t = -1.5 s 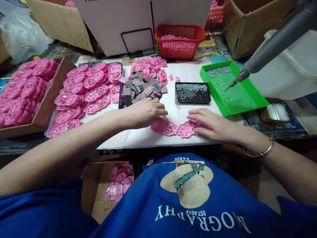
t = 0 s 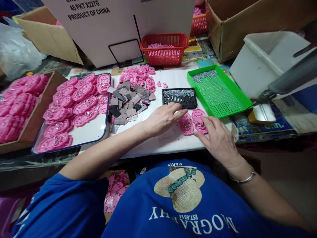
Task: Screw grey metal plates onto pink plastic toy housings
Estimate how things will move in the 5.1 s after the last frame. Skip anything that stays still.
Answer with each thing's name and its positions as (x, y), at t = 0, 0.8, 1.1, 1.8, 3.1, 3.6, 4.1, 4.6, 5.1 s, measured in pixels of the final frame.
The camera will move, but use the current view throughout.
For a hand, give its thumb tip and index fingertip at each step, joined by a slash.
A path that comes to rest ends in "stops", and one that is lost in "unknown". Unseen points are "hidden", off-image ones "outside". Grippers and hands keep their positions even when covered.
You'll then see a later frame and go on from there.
pink plastic toy housing: hidden hidden hidden (106, 106) (97, 93) (163, 129) (161, 131) (162, 138) (161, 138)
pink plastic toy housing: hidden hidden hidden (78, 117) (72, 130) (139, 130) (136, 135) (134, 134) (138, 126)
left hand: (176, 117)/(185, 111) (93, 98)/(94, 92) (82, 102)/(85, 104) (82, 124)/(82, 127) (85, 139)/(84, 145) (143, 138)/(142, 141) (145, 143)/(140, 137) (131, 139)/(132, 130) (131, 126)/(137, 118)
right hand: (196, 133)/(201, 117) (181, 134)/(177, 126) (142, 123)/(143, 119) (92, 101)/(92, 99) (107, 104)/(112, 90) (164, 140)/(172, 130) (163, 142)/(166, 129) (170, 142)/(169, 132) (166, 123)/(162, 121)

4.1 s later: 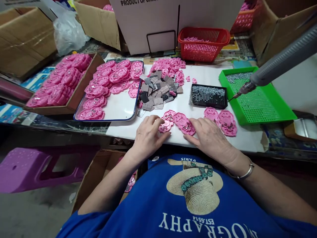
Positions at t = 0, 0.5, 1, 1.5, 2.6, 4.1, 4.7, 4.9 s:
pink plastic toy housing: (184, 124) (184, 130) (183, 130) (182, 130) (196, 114) hidden (199, 118) (199, 118)
pink plastic toy housing: (167, 121) (164, 120) (167, 114) (175, 112) (182, 114) (185, 118) stops
pink plastic toy housing: hidden hidden hidden hidden hidden (95, 89) (111, 96) (151, 113)
left hand: (169, 131)/(165, 124) (156, 125)/(158, 117) (157, 113)/(163, 107) (167, 111)/(174, 105) (169, 110)/(179, 113) (72, 93)/(72, 82) (64, 97)/(56, 84) (72, 96)/(67, 85)
right hand: (185, 134)/(190, 122) (192, 136)/(192, 126) (193, 116)/(186, 114) (183, 138)/(176, 137) (196, 130)/(193, 127) (94, 94)/(96, 85) (112, 98)/(102, 87) (147, 111)/(135, 107)

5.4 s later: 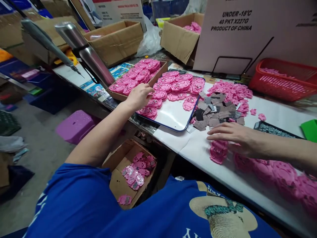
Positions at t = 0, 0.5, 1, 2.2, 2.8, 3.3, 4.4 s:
pink plastic toy housing: (264, 169) (264, 169) (264, 169) (264, 169) (264, 169) (264, 169) (261, 195)
pink plastic toy housing: (212, 139) (222, 147) stops
pink plastic toy housing: hidden (156, 94) (155, 94) (203, 146) (206, 144) stops
left hand: (152, 95)/(154, 93) (144, 94)/(145, 93) (143, 98)/(145, 97) (197, 154)/(205, 143) (237, 174)/(249, 168) (248, 173)/(262, 166) (250, 199)/(260, 192)

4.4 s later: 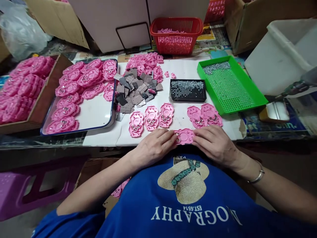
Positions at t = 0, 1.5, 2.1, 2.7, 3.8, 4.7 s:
pink plastic toy housing: (184, 137) (179, 118) stops
grey metal plate: hidden hidden hidden hidden (164, 86) (209, 119)
left hand: (176, 145)/(178, 137) (176, 128)/(171, 126) (136, 85)/(139, 85) (137, 85)/(140, 84) (159, 89)/(158, 95) (139, 80)/(139, 79)
right hand: (194, 143)/(193, 138) (198, 127)/(195, 112) (150, 91)/(153, 90) (162, 74)/(163, 70) (166, 79)/(165, 83) (216, 122)/(212, 118)

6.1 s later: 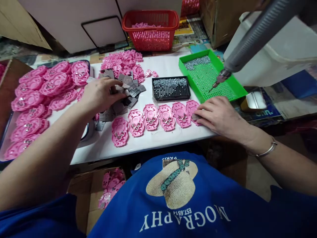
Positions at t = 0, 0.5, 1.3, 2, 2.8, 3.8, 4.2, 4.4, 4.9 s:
dark grey metal plate: hidden hidden hidden hidden (176, 107) (183, 118) stops
grey metal plate: hidden hidden hidden hidden hidden (137, 105) (147, 109) (153, 108) (163, 116)
left hand: (125, 94)/(123, 85) (132, 91)/(130, 83) (121, 90)/(122, 87) (123, 95)/(122, 92) (122, 97)/(117, 97) (143, 108)/(139, 107) (152, 112)/(148, 107) (159, 112)/(152, 108) (137, 113)/(134, 107)
right hand: (197, 120)/(196, 114) (197, 119)/(194, 114) (196, 117)/(194, 112) (136, 94)/(136, 94) (172, 105)/(169, 98) (180, 116)/(181, 117) (169, 108)/(168, 109) (161, 109)/(163, 108) (165, 113)/(163, 114)

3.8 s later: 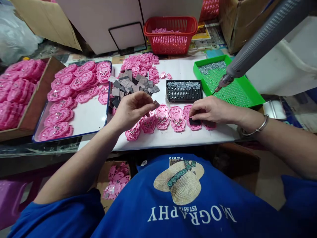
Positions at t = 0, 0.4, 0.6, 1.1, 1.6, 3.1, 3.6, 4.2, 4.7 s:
grey metal plate: (155, 104) (165, 108) (171, 108) (177, 117) (176, 122) (173, 125) stops
grey metal plate: hidden hidden hidden hidden hidden hidden (134, 96) (143, 104) (141, 106)
left hand: (159, 107)/(154, 106) (167, 111)/(163, 107) (174, 112)/(167, 108) (153, 111)/(151, 106) (128, 103)/(126, 99) (139, 90)/(134, 92) (137, 95)/(131, 96) (142, 109)/(139, 104) (141, 115)/(140, 109)
right hand: (191, 119)/(192, 119) (183, 109)/(181, 110) (176, 110)/(176, 109) (177, 114)/(175, 114) (176, 119)/(178, 121) (163, 115)/(163, 117) (164, 119)/(165, 119) (146, 102)/(147, 99) (144, 104)/(148, 102)

